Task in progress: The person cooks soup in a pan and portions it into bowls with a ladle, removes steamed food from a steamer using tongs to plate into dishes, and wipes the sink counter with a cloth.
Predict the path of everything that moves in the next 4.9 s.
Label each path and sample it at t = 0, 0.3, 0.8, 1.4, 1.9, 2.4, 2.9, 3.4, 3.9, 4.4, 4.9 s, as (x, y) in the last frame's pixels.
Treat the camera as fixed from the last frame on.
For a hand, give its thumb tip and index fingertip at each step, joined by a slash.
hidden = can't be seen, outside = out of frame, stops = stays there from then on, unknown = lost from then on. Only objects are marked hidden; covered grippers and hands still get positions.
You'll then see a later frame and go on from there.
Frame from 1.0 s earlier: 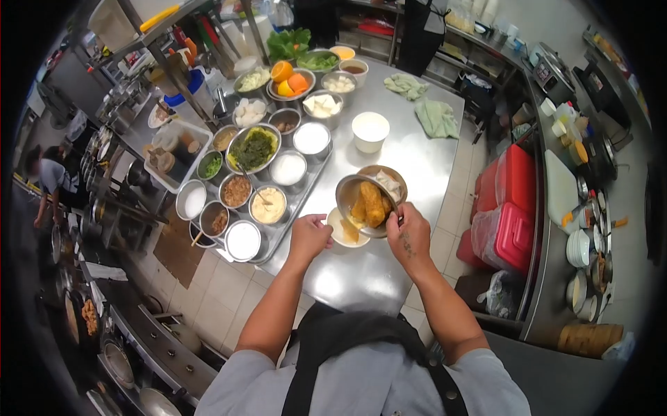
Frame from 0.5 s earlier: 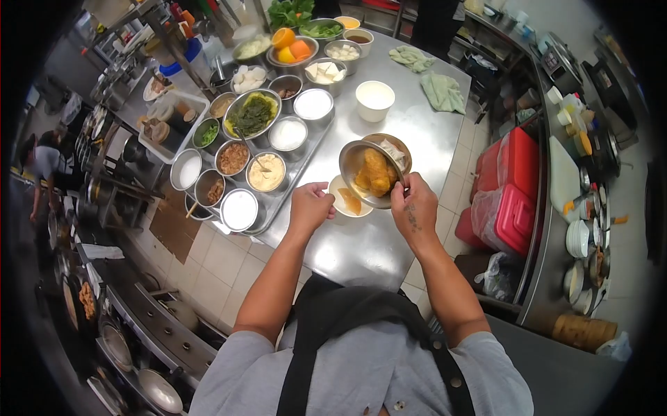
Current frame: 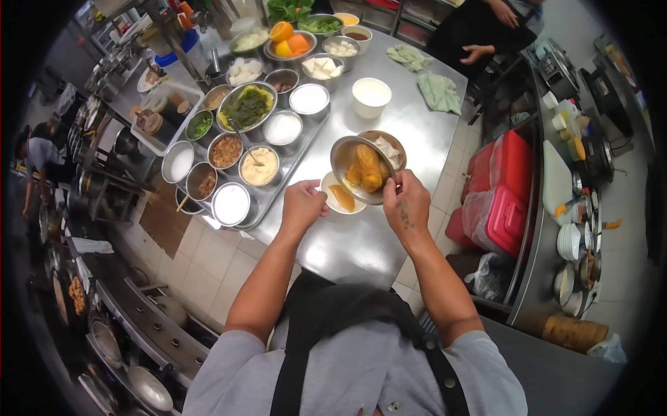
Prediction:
stainless steel bowl: (363, 170) (359, 169) (354, 170) (341, 179) (338, 183) (337, 182) (337, 182) stops
left hand: (322, 195)/(322, 186) (322, 196)/(322, 188) (319, 200)/(319, 190) (315, 208)/(312, 197) (318, 209)/(313, 197) (321, 205)/(316, 200) (324, 202)/(325, 208) (324, 209)/(324, 215) (322, 210)/(325, 215) stops
right hand: (392, 180)/(396, 183) (390, 181)/(395, 186) (385, 183)/(390, 186) (378, 192)/(380, 192) (374, 198)/(374, 193) unknown

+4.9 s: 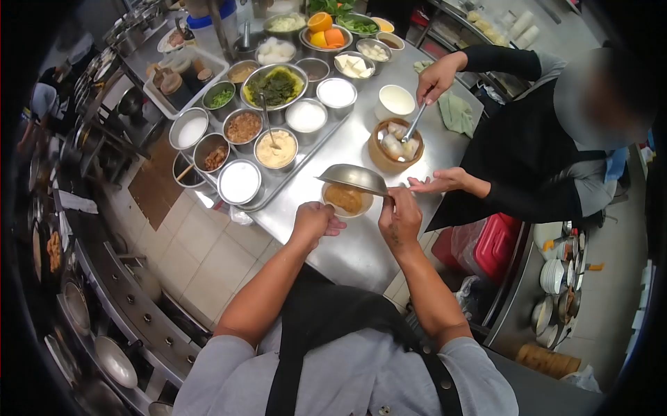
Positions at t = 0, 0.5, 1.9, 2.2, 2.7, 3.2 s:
stainless steel bowl: (354, 178) (366, 171) (329, 288) (304, 321) (276, 382) (285, 404)
left hand: (332, 209)/(334, 214) (329, 211)/(327, 210) (300, 332)/(295, 324) (314, 382)/(315, 378) (346, 396)/(348, 394) (331, 402)/(331, 400)
right hand: (389, 197)/(390, 194) (396, 191)/(398, 191) (366, 293)/(359, 283) (342, 318)/(333, 311) (308, 381)/(303, 376) (314, 400)/(313, 397)

